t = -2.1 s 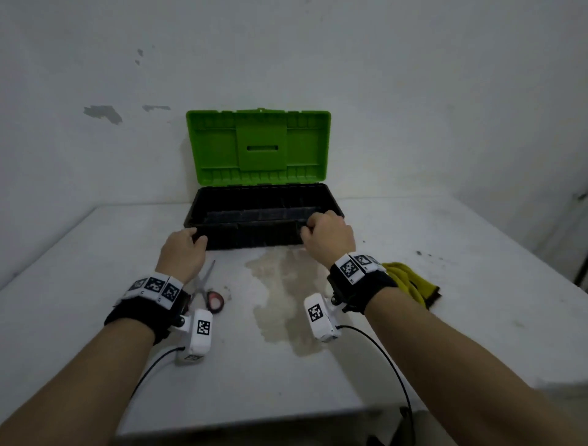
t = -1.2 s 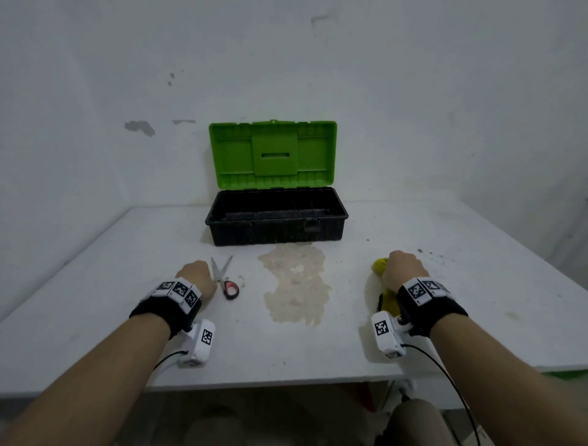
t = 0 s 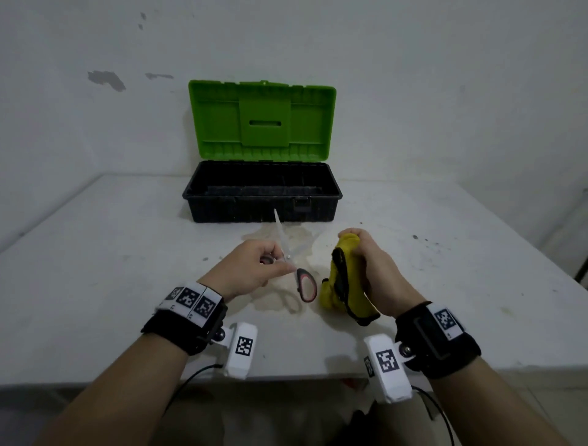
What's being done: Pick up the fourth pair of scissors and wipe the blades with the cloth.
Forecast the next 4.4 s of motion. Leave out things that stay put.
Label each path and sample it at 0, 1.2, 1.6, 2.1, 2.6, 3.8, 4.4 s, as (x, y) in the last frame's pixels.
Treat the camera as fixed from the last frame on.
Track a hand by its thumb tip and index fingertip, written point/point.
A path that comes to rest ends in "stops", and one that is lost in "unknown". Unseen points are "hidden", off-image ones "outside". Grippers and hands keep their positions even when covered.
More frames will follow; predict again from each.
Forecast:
red and black handled scissors: (288, 257) (306, 262) (303, 263) (302, 263) (306, 263) (306, 272) (306, 265)
yellow cloth with black trim: (346, 280) (317, 253) (336, 237) (332, 246) (328, 246) (318, 263) (352, 273)
left hand: (296, 264)/(281, 269) (306, 261)/(300, 275) (305, 264)/(297, 280) (302, 263)/(296, 278) (307, 263)/(301, 277) (309, 272)/(299, 285) (294, 267)/(297, 268)
right hand: (348, 243)/(336, 242) (320, 262)/(316, 256) (337, 242)/(331, 237) (335, 249)/(327, 241) (332, 250)/(324, 244) (321, 263)/(312, 261) (342, 241)/(338, 235)

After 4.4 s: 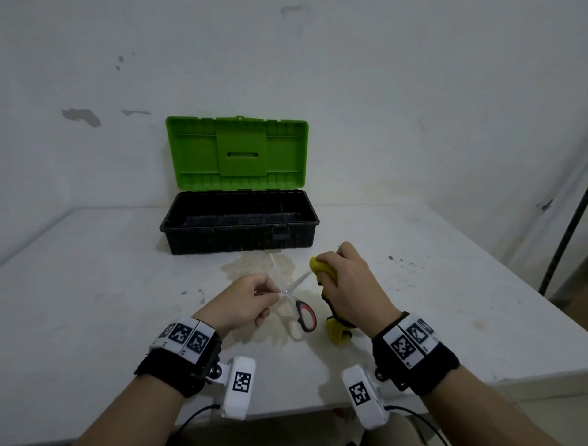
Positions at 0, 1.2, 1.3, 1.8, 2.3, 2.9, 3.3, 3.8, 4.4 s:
red and black handled scissors: (287, 292) (276, 290) (275, 291) (280, 291) (279, 291) (278, 293) (279, 290) (281, 290) (277, 294)
yellow cloth with black trim: (330, 299) (303, 293) (294, 288) (328, 294) (326, 288) (300, 299) (304, 290) (296, 278) (286, 287)
left hand: (275, 296)/(277, 297) (265, 253)/(275, 265) (270, 254)/(281, 261) (276, 267)/(280, 281) (274, 265)/(274, 284) (276, 265)/(279, 282) (276, 266)/(277, 282) (278, 263)/(282, 280) (267, 265)/(283, 273)
right hand: (319, 268)/(316, 262) (293, 285)/(292, 276) (291, 293)/(287, 286) (318, 264)/(315, 260) (318, 261)/(314, 256) (288, 288)/(288, 282) (297, 277)/(295, 272) (293, 279)/(292, 274) (285, 289)/(283, 287)

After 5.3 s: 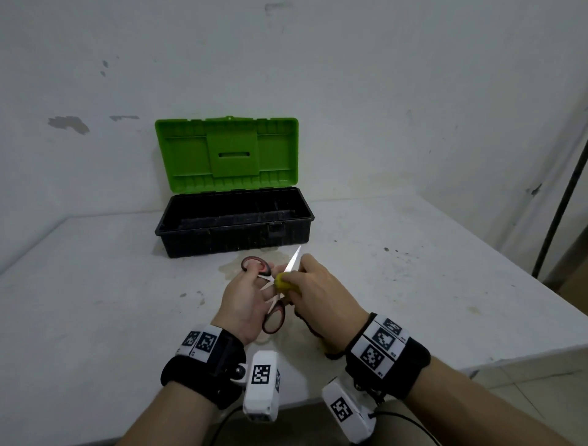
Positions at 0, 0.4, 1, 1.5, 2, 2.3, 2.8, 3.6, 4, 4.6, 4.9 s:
red and black handled scissors: (277, 289) (278, 290) (280, 290) (279, 289) (279, 289) (282, 291) (278, 281) (266, 265) (277, 262) (285, 284) (284, 282)
yellow cloth with black trim: (288, 285) (309, 311) (295, 293) (290, 300) (317, 310) (324, 307) (325, 306) (326, 307) (326, 310) (329, 312) (334, 310)
left hand: (264, 266)/(276, 273) (262, 264)/(277, 274) (263, 259)/(276, 266) (261, 261)/(275, 271) (256, 258)/(275, 268) (259, 263)/(274, 275) (273, 280)/(273, 268) (260, 268)/(272, 259) (265, 266)/(273, 250) (292, 289)/(276, 298) (290, 286)/(271, 298)
right hand: (284, 284)/(280, 283) (289, 272)/(286, 274) (283, 291)/(282, 285) (279, 300)/(276, 296) (295, 274)/(295, 270) (303, 266)/(301, 262) (305, 263)/(305, 260) (306, 268)/(304, 265) (304, 267)/(303, 264) (312, 274)/(311, 271) (319, 274)/(316, 270)

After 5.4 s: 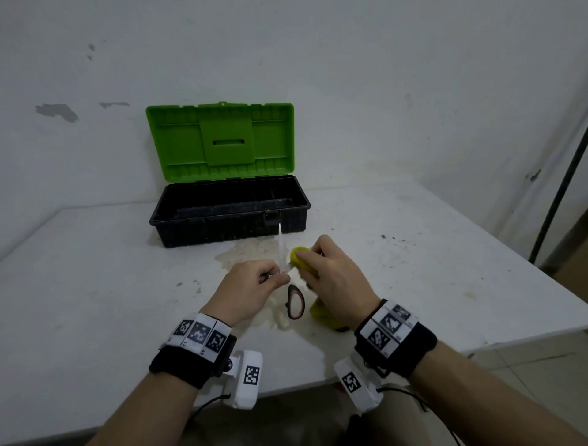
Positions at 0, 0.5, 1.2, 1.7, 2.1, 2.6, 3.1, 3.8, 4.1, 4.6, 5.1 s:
red and black handled scissors: (285, 273) (283, 275) (283, 276) (285, 274) (279, 270) (277, 254) (270, 265) (279, 278) (278, 279) (281, 279) (283, 280)
yellow cloth with black trim: (318, 294) (326, 290) (303, 270) (296, 268) (342, 279) (335, 284) (303, 269) (329, 273) (328, 288) (330, 282) (331, 283)
left hand: (288, 274)/(274, 289) (286, 275)/(270, 290) (286, 278)/(273, 291) (289, 274)/(279, 288) (277, 274)/(280, 286) (272, 260)/(265, 256) (263, 248)/(268, 247) (279, 264)/(283, 273) (277, 266)/(280, 276) (282, 264)/(287, 272) (284, 264)/(289, 274)
right hand: (301, 267)/(301, 264) (311, 255)/(311, 256) (293, 263)/(299, 266) (291, 272)/(294, 269) (331, 241)/(329, 237) (315, 243)/(312, 236) (287, 256)/(293, 254) (309, 241)/(311, 243) (308, 248)/(313, 249) stops

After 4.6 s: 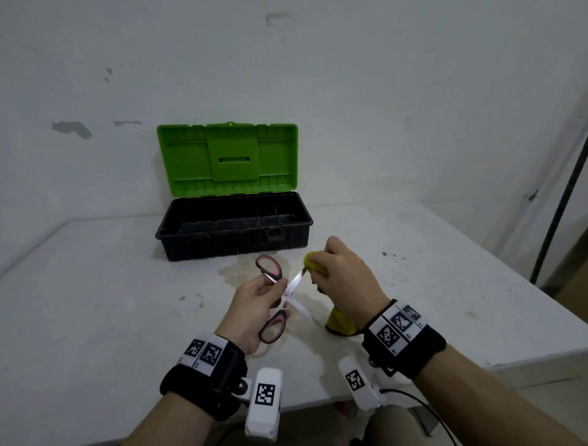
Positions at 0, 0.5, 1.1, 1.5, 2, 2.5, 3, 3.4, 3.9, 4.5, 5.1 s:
red and black handled scissors: (284, 295) (285, 296) (289, 291) (283, 292) (278, 291) (272, 288) (274, 294) (275, 292) (277, 290) (280, 284) (277, 289)
yellow cloth with black trim: (332, 299) (333, 300) (323, 312) (324, 314) (317, 315) (289, 286) (310, 321) (305, 313) (309, 319) (299, 288) (289, 287)
left hand: (285, 280)/(289, 288) (287, 280)/(292, 290) (286, 277)/(297, 279) (276, 270)/(286, 282) (270, 266)/(286, 276) (258, 259)/(279, 268) (260, 268)/(278, 281) (262, 266)/(280, 278) (264, 264)/(283, 279) (258, 259)/(277, 278) (265, 261)/(285, 279)
right hand: (313, 267)/(316, 272) (311, 264)/(314, 269) (299, 283)/(301, 282) (302, 284)/(301, 283) (292, 288)/(293, 284) (279, 289)/(283, 286) (282, 294)/(284, 291) (284, 284)/(294, 292) (283, 291)/(291, 293) (290, 284)/(293, 284) (279, 291)/(286, 290)

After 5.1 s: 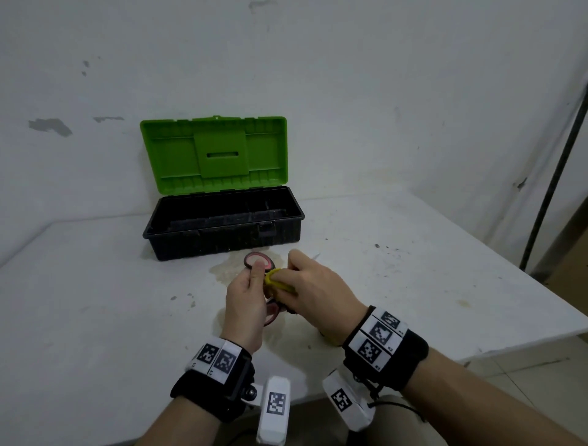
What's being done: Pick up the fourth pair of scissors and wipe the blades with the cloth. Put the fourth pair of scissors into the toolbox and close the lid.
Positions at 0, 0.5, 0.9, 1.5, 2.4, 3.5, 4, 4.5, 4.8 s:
red and black handled scissors: (268, 285) (273, 280) (254, 263) (266, 244) (252, 199) (218, 194) hidden hidden hidden
yellow cloth with black trim: (281, 283) (322, 308) (364, 285) (353, 283) hidden (357, 260) stops
left hand: (256, 258)/(276, 275) (251, 256)/(270, 271) (224, 243)/(244, 256) (237, 231)/(258, 239) (229, 226)/(235, 226) (143, 206)/(144, 206) (148, 211)/(164, 215) (147, 209)/(162, 213) (147, 199)/(146, 197)
right hand: (270, 287)/(277, 286) (297, 271)/(304, 276) (355, 240)/(354, 242) (320, 259)/(330, 274) (257, 215)/(259, 234) (213, 201)/(230, 212) (181, 226)/(198, 221) (173, 227)/(191, 227) (211, 198)/(224, 210)

